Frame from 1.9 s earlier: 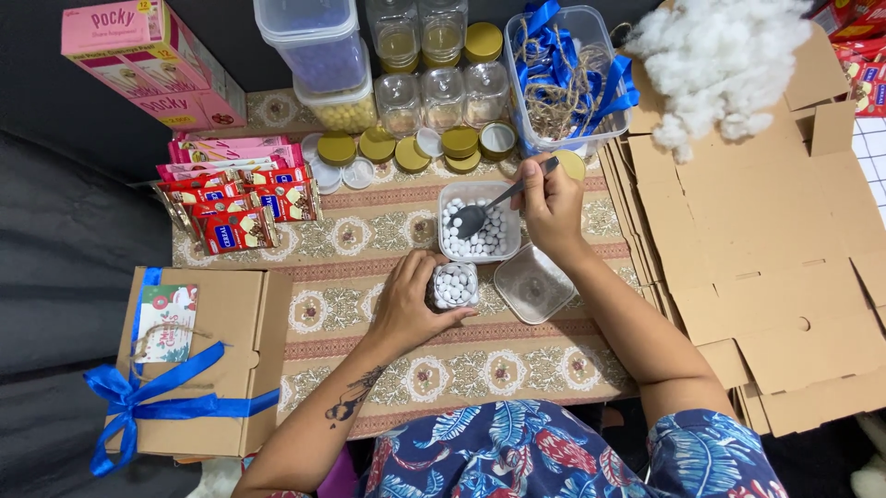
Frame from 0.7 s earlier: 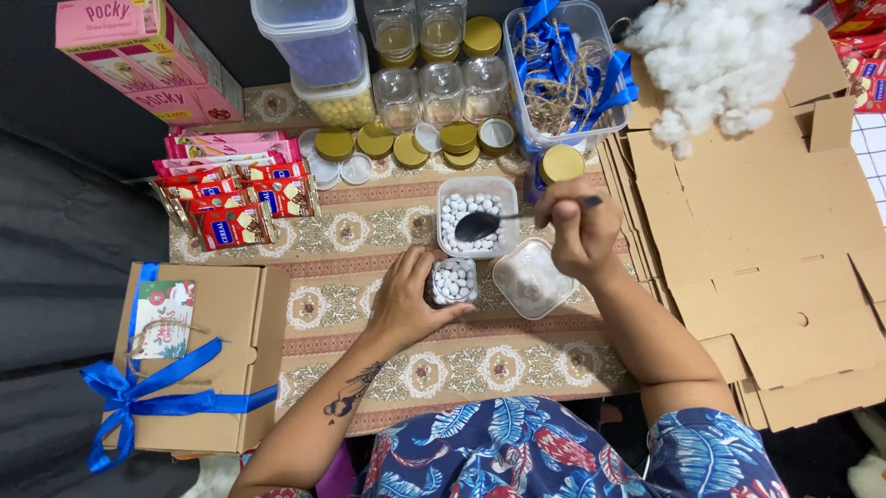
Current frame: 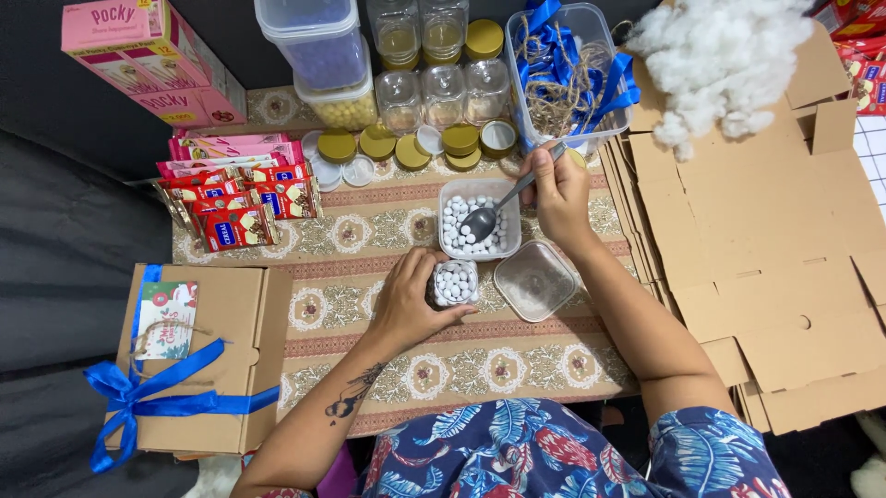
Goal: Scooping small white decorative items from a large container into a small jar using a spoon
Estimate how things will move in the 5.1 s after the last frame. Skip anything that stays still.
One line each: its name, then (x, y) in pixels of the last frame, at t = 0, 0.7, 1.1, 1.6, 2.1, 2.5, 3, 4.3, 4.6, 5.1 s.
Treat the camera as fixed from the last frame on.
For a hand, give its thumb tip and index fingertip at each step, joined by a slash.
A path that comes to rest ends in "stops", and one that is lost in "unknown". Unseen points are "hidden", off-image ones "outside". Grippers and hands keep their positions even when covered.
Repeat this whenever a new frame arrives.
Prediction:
dark gray spoon: (511, 194) (526, 211) (515, 236) (511, 194) (508, 187) (524, 183) (522, 231) (507, 184) (517, 182) (507, 237)
right hand: (539, 149)/(520, 174) (560, 170)/(535, 194) (544, 227)/(521, 233) (531, 161)/(524, 179) (536, 149)/(518, 169) (565, 142)/(541, 162) (554, 205)/(535, 225) (540, 151)/(524, 167) (557, 141)/(538, 160) (526, 221)/(517, 229)

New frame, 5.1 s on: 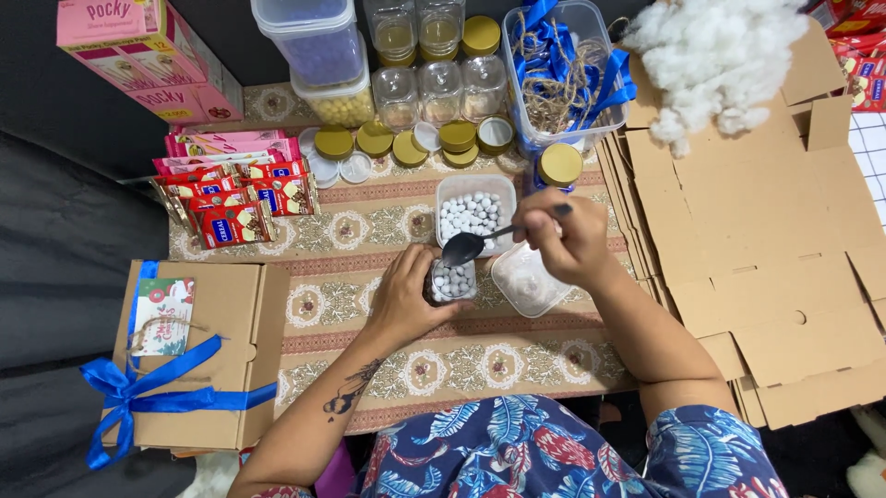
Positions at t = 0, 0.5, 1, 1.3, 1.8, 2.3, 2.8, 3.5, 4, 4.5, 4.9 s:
dark gray spoon: (505, 231) (510, 206) (508, 215) (503, 208) (501, 206) (519, 198) (519, 241) (515, 204) (510, 193) (523, 217) (521, 230)
right hand: (524, 214)/(515, 223) (519, 184)/(524, 189) (528, 198)/(529, 207) (522, 197)/(522, 206) (519, 198)/(521, 203) (559, 186)/(544, 189) (558, 235)/(543, 236) (533, 191)/(541, 199) (540, 180)/(538, 186) (568, 203)/(553, 211) (563, 226)/(550, 229)

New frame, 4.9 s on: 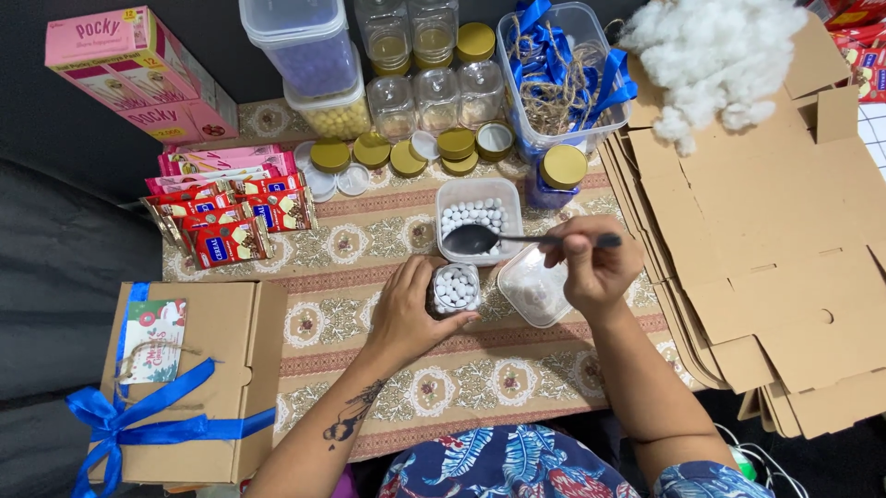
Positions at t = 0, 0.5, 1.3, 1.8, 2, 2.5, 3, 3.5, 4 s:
dark gray spoon: (527, 239) (517, 218) (515, 209) (534, 207) (539, 219) (528, 243) (520, 214) (510, 213) (515, 208)
right hand: (572, 233)/(558, 237) (538, 196)/(543, 205) (542, 192)/(539, 202) (579, 182)/(561, 195) (592, 198)/(571, 209) (582, 235)/(559, 241) (541, 201)/(547, 208) (522, 203)/(527, 206) (546, 196)/(539, 201)

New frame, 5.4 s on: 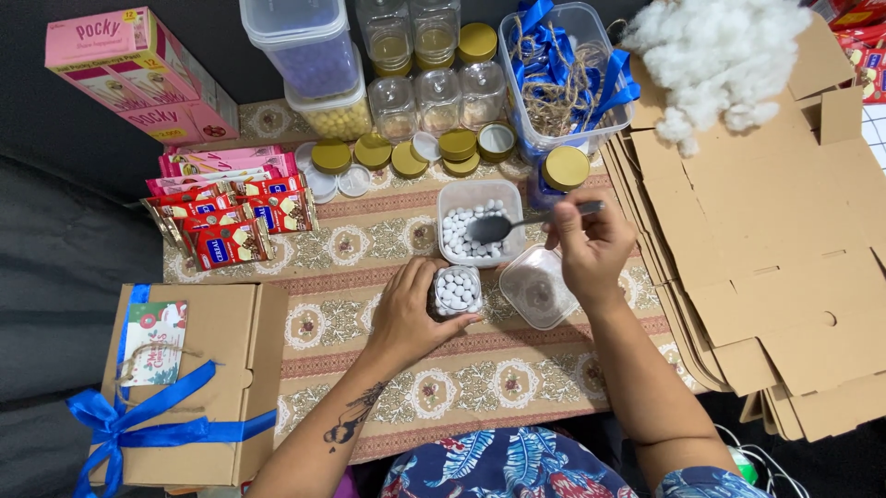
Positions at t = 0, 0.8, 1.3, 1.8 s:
dark gray spoon: (533, 220) (511, 210) (535, 212) (526, 258)
right hand: (559, 203)/(558, 211) (537, 203)/(538, 205) (581, 193)/(568, 203) (566, 257)/(550, 259)

